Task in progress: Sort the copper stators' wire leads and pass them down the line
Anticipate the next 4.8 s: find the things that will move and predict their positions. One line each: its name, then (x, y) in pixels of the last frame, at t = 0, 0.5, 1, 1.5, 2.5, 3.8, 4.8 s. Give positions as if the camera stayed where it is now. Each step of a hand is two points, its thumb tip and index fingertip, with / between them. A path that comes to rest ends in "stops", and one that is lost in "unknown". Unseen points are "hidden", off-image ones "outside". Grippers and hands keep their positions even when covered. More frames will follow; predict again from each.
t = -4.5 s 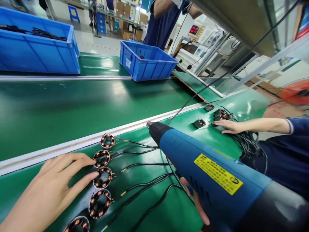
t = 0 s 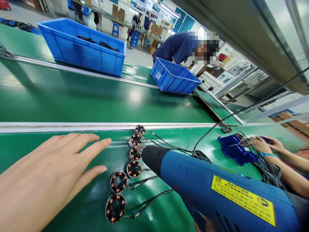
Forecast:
six copper stators with black cords: (152, 168) (152, 168) (152, 168) (152, 168) (201, 175) stops

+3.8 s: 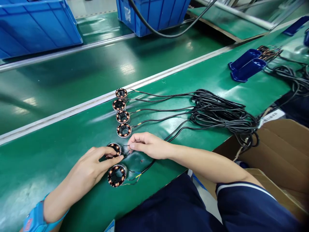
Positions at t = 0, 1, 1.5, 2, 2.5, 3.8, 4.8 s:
left hand: (109, 161)/(123, 157) (122, 138)/(133, 136) (122, 132)/(125, 126) (121, 124)/(131, 120) (120, 115)/(121, 110) (125, 97)/(127, 94) (123, 100)/(125, 100)
right hand: (128, 147)/(129, 150) (135, 124)/(136, 126) (138, 109)/(137, 113) (133, 111)/(135, 113) (133, 97)/(133, 101) (130, 87)/(130, 93) (201, 115)/(203, 85)

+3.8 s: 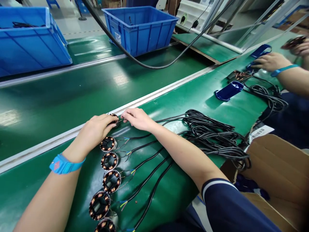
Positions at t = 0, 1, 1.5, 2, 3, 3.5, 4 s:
six copper stators with black cords: (186, 131) (206, 139) (188, 132) (199, 139) (261, 103) (247, 102) (209, 94)
left hand: (117, 124)/(118, 119) (114, 130)/(116, 127) (97, 150)/(98, 132) (125, 205)/(111, 182) (188, 129)/(176, 101) (167, 165)/(179, 161) unknown
right hand: (122, 113)/(122, 118) (196, 143)/(194, 112) (211, 147)/(208, 116) (213, 142)/(208, 124) (242, 111)/(261, 99) (173, 84)/(180, 86) (169, 89)/(172, 90)

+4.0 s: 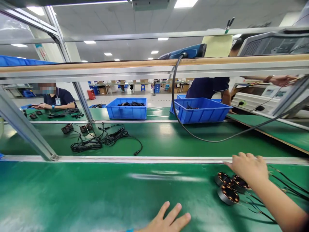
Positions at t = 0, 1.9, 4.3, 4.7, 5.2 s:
six copper stators with black cords: (285, 187) outside stops
four copper stators with black cords: (99, 139) hidden (140, 135) (164, 149) (207, 198)
right hand: (226, 161)/(231, 163) (161, 202)/(157, 185) (152, 150)/(155, 147) (190, 162)/(193, 155) (223, 201)/(216, 181)

